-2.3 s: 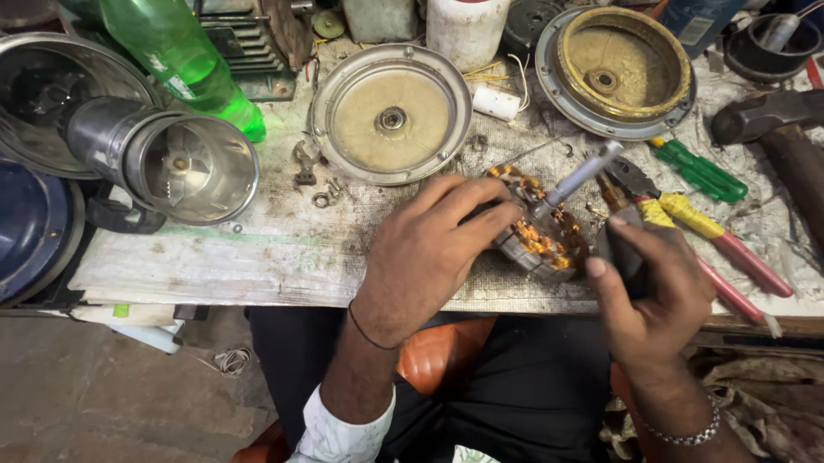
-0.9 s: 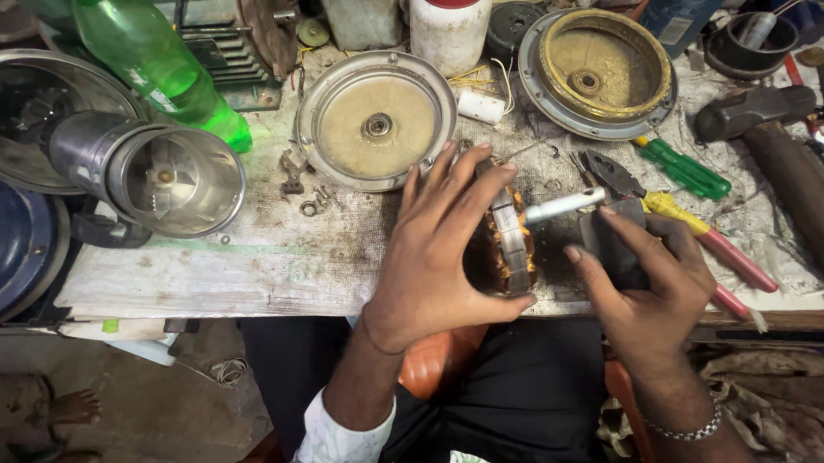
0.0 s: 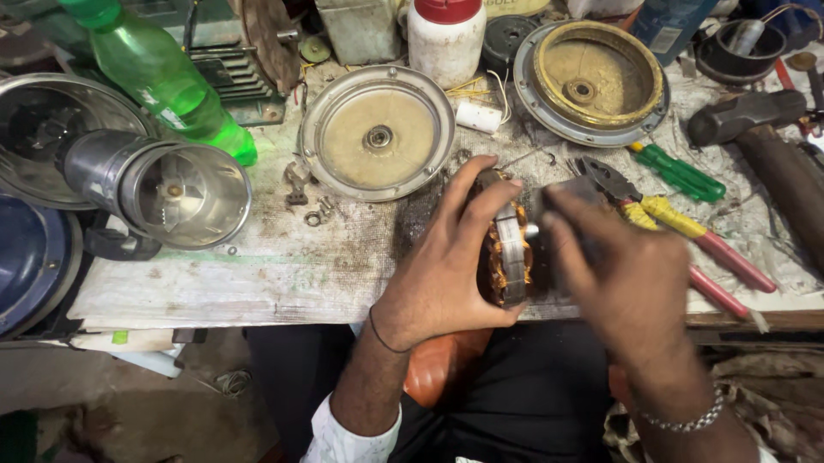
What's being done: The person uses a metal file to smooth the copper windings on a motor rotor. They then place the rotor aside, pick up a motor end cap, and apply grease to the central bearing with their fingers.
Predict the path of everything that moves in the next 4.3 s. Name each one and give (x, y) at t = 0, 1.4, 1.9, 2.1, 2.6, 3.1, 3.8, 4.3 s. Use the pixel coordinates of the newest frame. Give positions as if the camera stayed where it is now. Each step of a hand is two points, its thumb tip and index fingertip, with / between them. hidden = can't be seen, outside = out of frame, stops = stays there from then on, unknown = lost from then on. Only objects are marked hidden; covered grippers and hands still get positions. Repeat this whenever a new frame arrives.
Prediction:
dark grey sandpaper piece: (572, 225) (590, 227) (593, 227) (594, 224) (597, 211) (596, 213) (576, 233) (573, 234)
left hand: (521, 310)/(516, 183) (522, 305)/(516, 183) (525, 303)/(515, 184) (525, 299)/(511, 183) (519, 301)/(498, 183) (517, 298)/(499, 172) (513, 309)/(492, 174) (533, 306)/(517, 200)
right hand: (548, 224)/(553, 197) (573, 216)/(579, 191) (571, 207)/(576, 187) (572, 206)/(571, 189) (567, 194)/(573, 176) (576, 186)/(582, 172) (561, 208)/(566, 190) (562, 217)/(560, 213)

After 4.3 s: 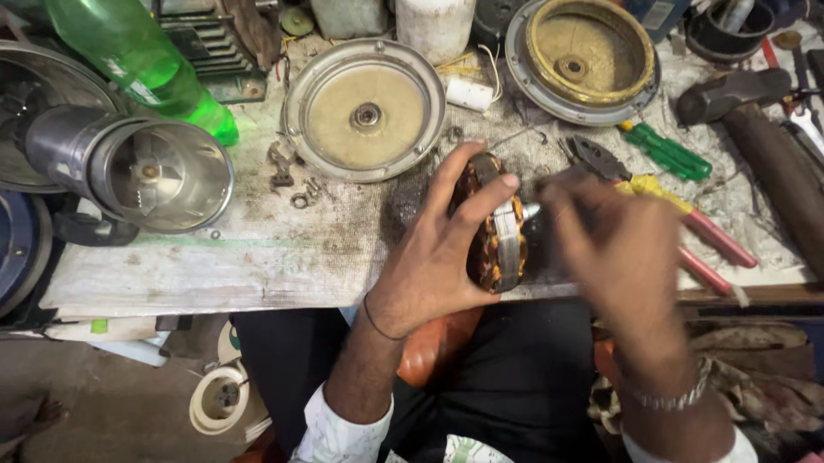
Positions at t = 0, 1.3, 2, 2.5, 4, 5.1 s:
copper-wound motor rotor with shaft: (500, 225) (457, 211) (429, 221) (439, 224) (387, 180) (384, 130)
dark grey sandpaper piece: (566, 212) (652, 166) (679, 157) stops
silver and beige motor end cap with bearing: (364, 112) (364, 112) (364, 112) (381, 102) outside (489, 226)
left hand: (523, 286)/(510, 180) (490, 284)/(433, 144) (447, 276)/(395, 155) (453, 288)/(417, 161) (417, 225)/(339, 145) (401, 179)/(337, 78)
right hand: (553, 198)/(550, 194) (654, 146)/(673, 113) (472, 160)/(443, 119) (463, 127)/(442, 106) outside (599, 277)/(572, 256)

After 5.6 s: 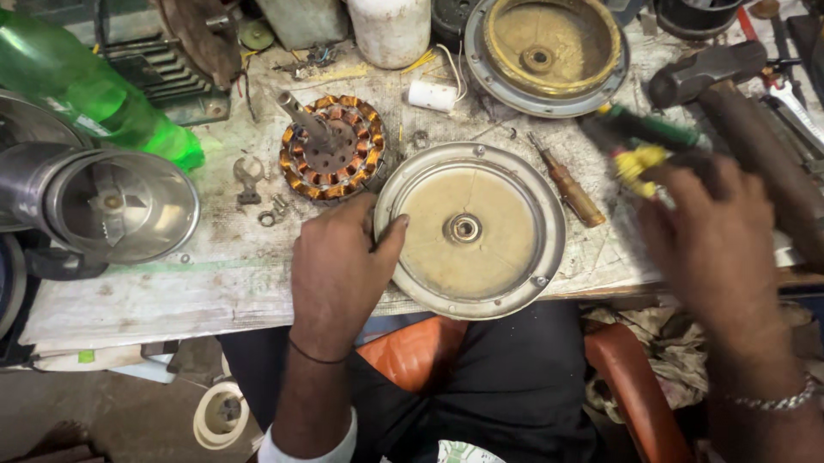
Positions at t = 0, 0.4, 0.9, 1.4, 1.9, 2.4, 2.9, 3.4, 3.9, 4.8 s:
dark grey sandpaper piece: (689, 167) (685, 122) stops
silver and beige motor end cap with bearing: (467, 230) (488, 234) (487, 234) (487, 235) (489, 227) (493, 226) (492, 225) (492, 225) (485, 225) (481, 224)
pliers with red and yellow handles: (644, 167) (661, 167) stops
small amber-handled screwdriver: (568, 183) (559, 169) (610, 155) (534, 223) (520, 272) (512, 281) (517, 282) (507, 283) (512, 266) (635, 199)
left hand: (403, 223)/(375, 223) (423, 226)/(394, 207) (423, 223)/(397, 188) (419, 227)/(413, 201) (418, 225)/(405, 183) (421, 232)/(407, 184) (420, 230)/(406, 182) (417, 231)/(403, 184) (410, 227)/(396, 185) (408, 221)/(390, 177)
right hand: (641, 206)/(654, 170) (576, 192)/(573, 153) (633, 172)/(605, 142) (556, 249)/(558, 212) (525, 289)/(508, 231) (527, 309)/(486, 242) (539, 298)/(502, 243) (534, 289)/(499, 238) (535, 276)/(506, 226) (663, 337)/(681, 342)

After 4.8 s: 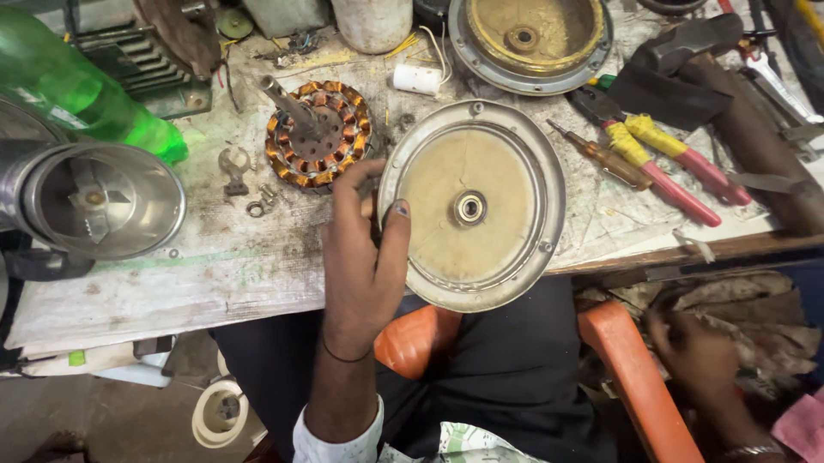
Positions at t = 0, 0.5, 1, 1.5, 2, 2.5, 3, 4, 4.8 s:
silver and beige motor end cap with bearing: (471, 206) (506, 225) (533, 205) (552, 210) (524, 207) (522, 204) (516, 201) (518, 199) (504, 205)
dirty brown cloth rag: (740, 322) (736, 334) (746, 340) hidden (682, 313) (605, 293) (646, 279) (665, 285) (645, 308)
left hand: (399, 205)/(379, 162) (424, 222)/(434, 170) (448, 223)/(446, 164) (461, 236)/(453, 177) (446, 229)/(437, 180) (446, 229)/(435, 177) (441, 233)/(427, 182) (443, 239)/(427, 190) (428, 224)/(415, 176)
right hand: (652, 312)/(669, 316) (604, 312)/(617, 308) (722, 313)/(730, 303) (599, 249)/(604, 209) (556, 259)/(512, 217) (559, 254)/(518, 225) (532, 258)/(514, 222) (541, 242)/(515, 208) (667, 248)/(689, 201)

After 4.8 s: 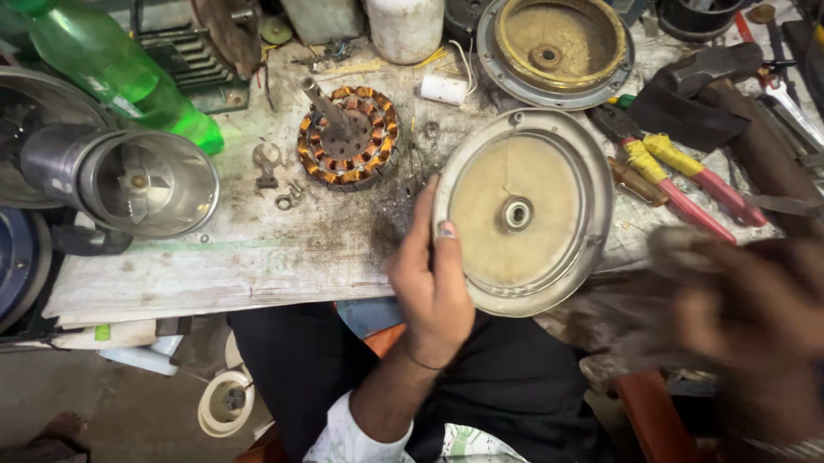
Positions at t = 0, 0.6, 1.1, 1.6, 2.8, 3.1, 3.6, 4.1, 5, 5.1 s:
silver and beige motor end cap with bearing: (520, 212) (475, 222) (486, 224) stops
small amber-handled screwdriver: (628, 177) (628, 177) (600, 162) (587, 210) (503, 229) (504, 229) (497, 226) (498, 233) (483, 219) (483, 219)
dirty brown cloth rag: (657, 309) (694, 366) stops
left hand: (446, 226)/(435, 180) (394, 209)/(398, 165) (411, 204)/(405, 170) (418, 211)/(407, 168) (423, 214)/(412, 172) (426, 212)/(409, 172) (430, 210)/(414, 172) (436, 205)/(412, 170) (422, 229)/(413, 187) (422, 226)/(413, 186)
right hand: (680, 268)/(703, 222) (677, 330)/(679, 300) (622, 182)/(610, 152) (604, 226)/(583, 183) (547, 261)/(518, 224) (554, 268)/(527, 228) (558, 264)/(528, 227) (560, 275)/(524, 230) (593, 297)/(537, 245) (594, 299)/(527, 240)

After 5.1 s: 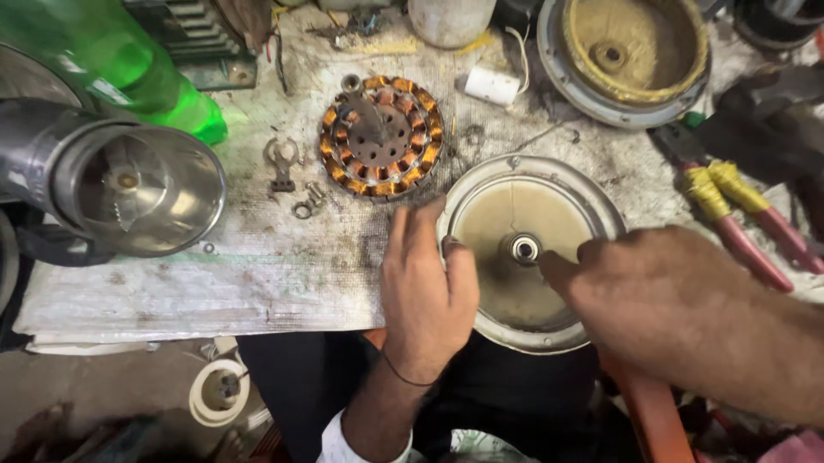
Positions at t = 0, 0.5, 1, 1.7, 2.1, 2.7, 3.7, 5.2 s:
small amber-handled screwdriver: (546, 262) (557, 267) (557, 257) (557, 272) (560, 267) (562, 263) (569, 227) (539, 236)
left hand: (453, 241)/(445, 195) (464, 232)/(453, 214) (463, 250)/(451, 236) (455, 244)/(447, 215) (455, 256)/(429, 211) (451, 255)/(434, 207) (448, 250)/(431, 210) (445, 248)/(437, 214)
right hand: (628, 330)/(557, 257) (624, 308)/(555, 264) (608, 319)/(543, 262) (600, 305)/(535, 255) (604, 295)/(526, 251) (575, 284)/(542, 263) (560, 257)/(538, 253) (551, 249)/(533, 238)

